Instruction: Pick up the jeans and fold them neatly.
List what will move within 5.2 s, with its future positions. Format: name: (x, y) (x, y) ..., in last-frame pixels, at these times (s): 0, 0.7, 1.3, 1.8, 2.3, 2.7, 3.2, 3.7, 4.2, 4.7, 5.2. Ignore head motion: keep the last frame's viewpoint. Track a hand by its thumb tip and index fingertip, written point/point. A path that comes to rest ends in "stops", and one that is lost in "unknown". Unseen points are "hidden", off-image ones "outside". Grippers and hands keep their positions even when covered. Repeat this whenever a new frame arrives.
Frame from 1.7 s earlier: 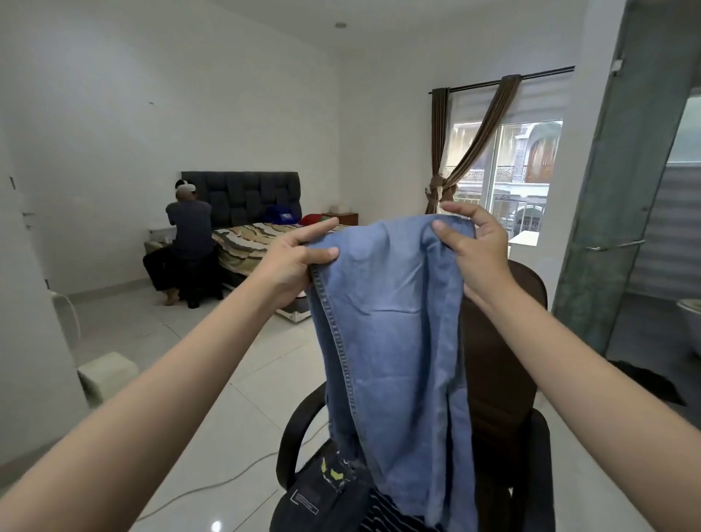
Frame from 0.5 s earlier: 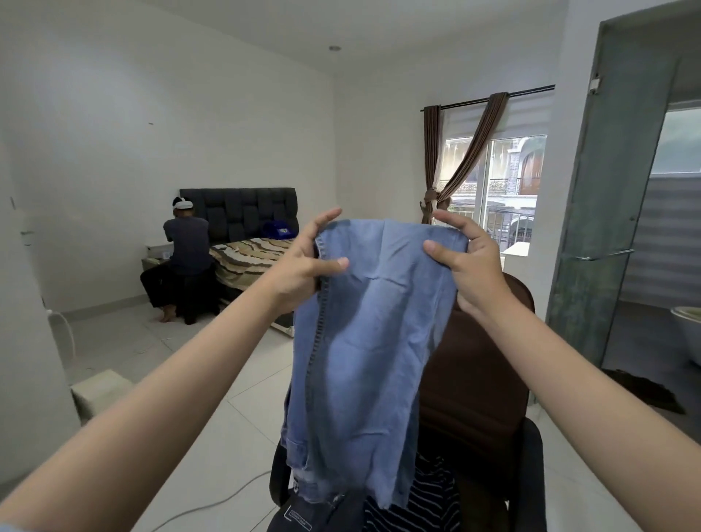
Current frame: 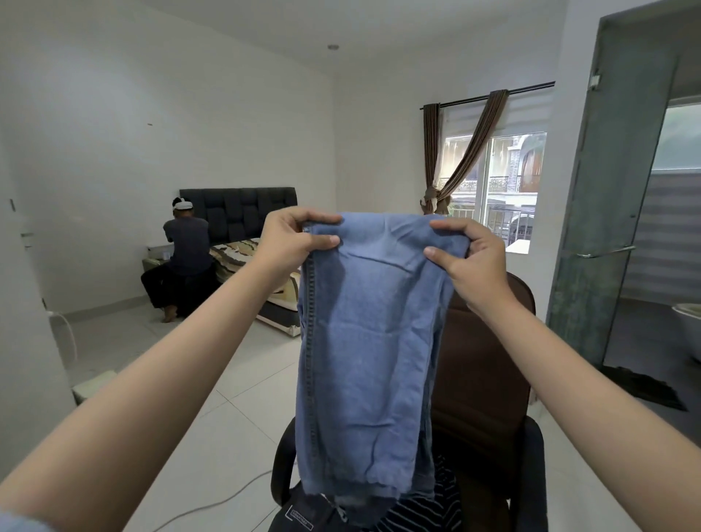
light blue jeans: (372, 351) (368, 342) (365, 341) (361, 344) (310, 346) (324, 326) (361, 310) (381, 319) (390, 341) (364, 337) (326, 360)
left hand: (339, 241)/(338, 221) (330, 226)/(314, 195) (329, 227)/(311, 202) (323, 222)/(315, 197) (297, 212)/(294, 189) (250, 198)/(251, 180) (256, 244)/(242, 208) (319, 303)/(325, 286) (345, 313)/(346, 276) (334, 253)/(336, 207) (291, 240)/(299, 208)
right hand: (424, 252)/(434, 225) (431, 227)/(441, 202) (427, 233)/(441, 210) (410, 250)/(439, 210) (361, 306)/(379, 264) (359, 256)/(358, 212) (374, 227)/(369, 176) (385, 228)/(376, 179) (427, 249)/(426, 204) (428, 261)/(453, 224) (372, 306)/(373, 274)

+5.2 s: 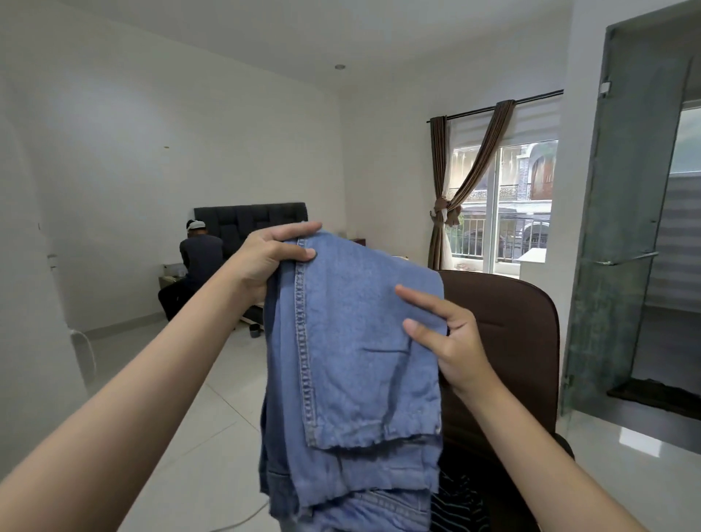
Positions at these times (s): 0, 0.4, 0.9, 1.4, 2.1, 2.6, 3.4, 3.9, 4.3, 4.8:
light blue jeans: (353, 378) (373, 376) (378, 407) (351, 401) (310, 406) (284, 408) (257, 384) (242, 361) (253, 383) (259, 421)
left hand: (314, 258)/(321, 226) (270, 275)/(281, 256) (317, 365)/(292, 302) (302, 315)/(287, 276) (255, 321)/(252, 288) (203, 337)/(210, 309) (206, 324)/(207, 290) (194, 325)/(178, 295) (164, 343)/(162, 329) (173, 372)/(207, 387)
right hand: (399, 323)/(399, 291) (385, 294)/(383, 258) (397, 311)/(393, 280) (402, 334)/(404, 288) (354, 344)/(366, 293) (331, 347)/(337, 305) (298, 327)/(310, 286) (280, 324)/(304, 274) (254, 317)/(277, 266) (226, 391)/(225, 344)

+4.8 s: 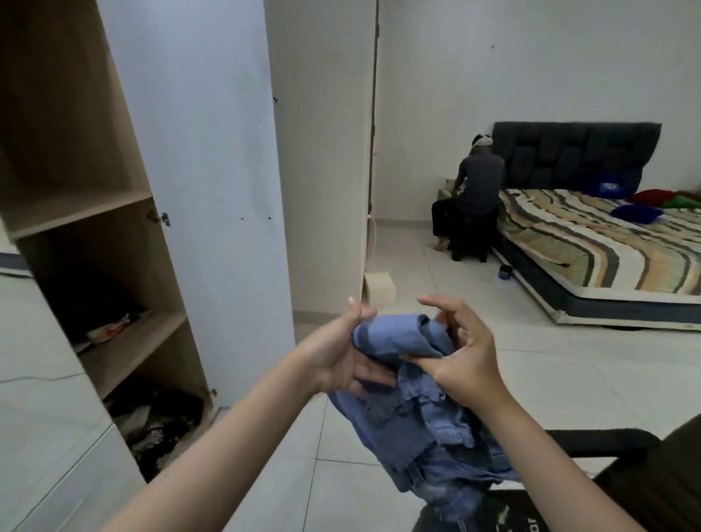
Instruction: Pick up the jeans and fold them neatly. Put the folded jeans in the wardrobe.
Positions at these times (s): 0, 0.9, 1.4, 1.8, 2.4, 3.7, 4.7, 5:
light blue jeans: (422, 406) (328, 328) (259, 277) (237, 247) (233, 219) (60, 189) (50, 180) (44, 180)
left hand: (365, 298)/(394, 328) (335, 346)/(325, 313) (214, 309)/(222, 315) (216, 268)/(213, 264) (207, 238)/(184, 214) (17, 183)/outside (41, 187)/(18, 184) (45, 188)/(15, 182)
right hand: (403, 348)/(416, 300) (368, 318)/(386, 309) (287, 280)/(300, 246) (268, 253)/(262, 222) (252, 232)/(241, 211) (68, 180)/(59, 173) (55, 187)/(45, 179) (52, 187)/(39, 178)

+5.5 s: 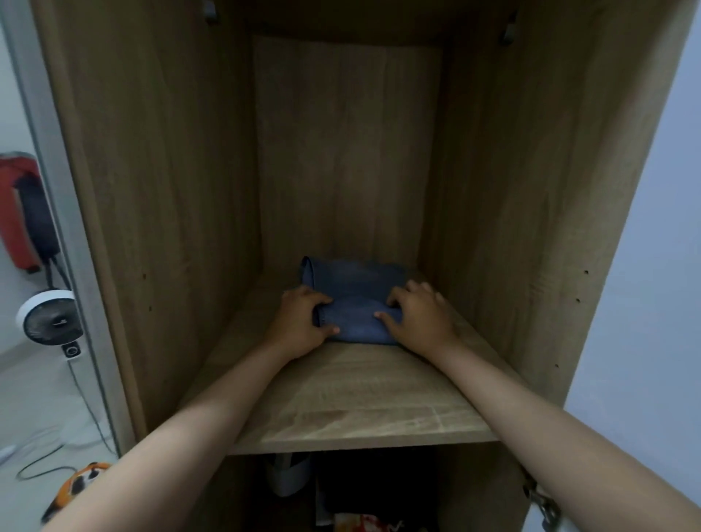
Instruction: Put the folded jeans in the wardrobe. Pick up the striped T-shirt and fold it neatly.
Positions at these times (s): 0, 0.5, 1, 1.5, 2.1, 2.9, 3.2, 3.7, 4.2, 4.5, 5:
light blue jeans: (356, 298) (351, 288) (316, 317) (316, 317) hidden hidden hidden hidden hidden hidden hidden
left hand: (339, 327)/(329, 299) (330, 326)/(324, 303) (383, 464)/(381, 407) unknown
right hand: (376, 312)/(391, 307) (368, 327)/(376, 295) (429, 453)/(446, 408) unknown

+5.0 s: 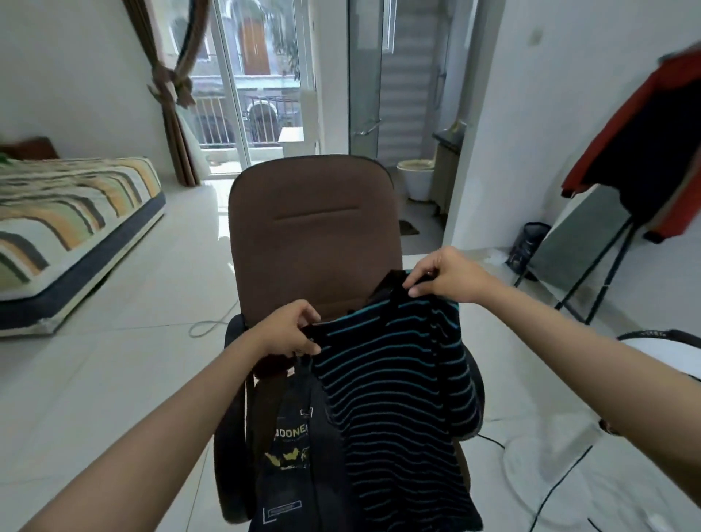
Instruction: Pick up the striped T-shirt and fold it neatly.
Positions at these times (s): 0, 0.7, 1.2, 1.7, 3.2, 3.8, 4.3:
black T-shirt with blue stripes: (400, 400) (445, 373) (515, 366) (556, 379) (567, 386) (571, 379) (600, 365)
left hand: (318, 350)/(320, 327) (348, 275)/(354, 272) (380, 259)/(403, 253) (393, 226)/(414, 218) (397, 213)/(416, 200) (412, 227)/(449, 213) (421, 178)/(457, 159)
right hand: (409, 295)/(403, 287) (506, 235)/(507, 234) (550, 215)/(533, 227) (572, 212)/(566, 206) (554, 211)/(571, 187) (557, 215)/(554, 205) (572, 172)/(587, 159)

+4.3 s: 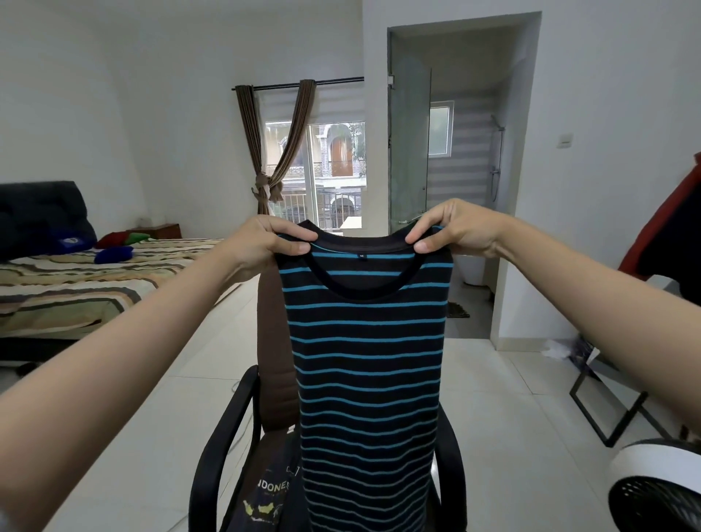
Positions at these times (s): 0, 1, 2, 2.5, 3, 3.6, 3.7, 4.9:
black T-shirt with blue stripes: (367, 378) (335, 321) (349, 494) outside outside outside outside (333, 511)
left hand: (306, 252)/(317, 241) (299, 245)/(309, 236) (295, 463)/(308, 449) outside (301, 508)/(314, 495) (304, 504)/(305, 493) (306, 512)/(303, 495) (290, 517)/(287, 492)
right hand: (417, 252)/(408, 243) (373, 242)/(365, 234) (399, 448)/(389, 441) outside (387, 508)/(376, 500) (385, 498)/(382, 492) (384, 501)/(385, 492) (370, 480)/(367, 461)

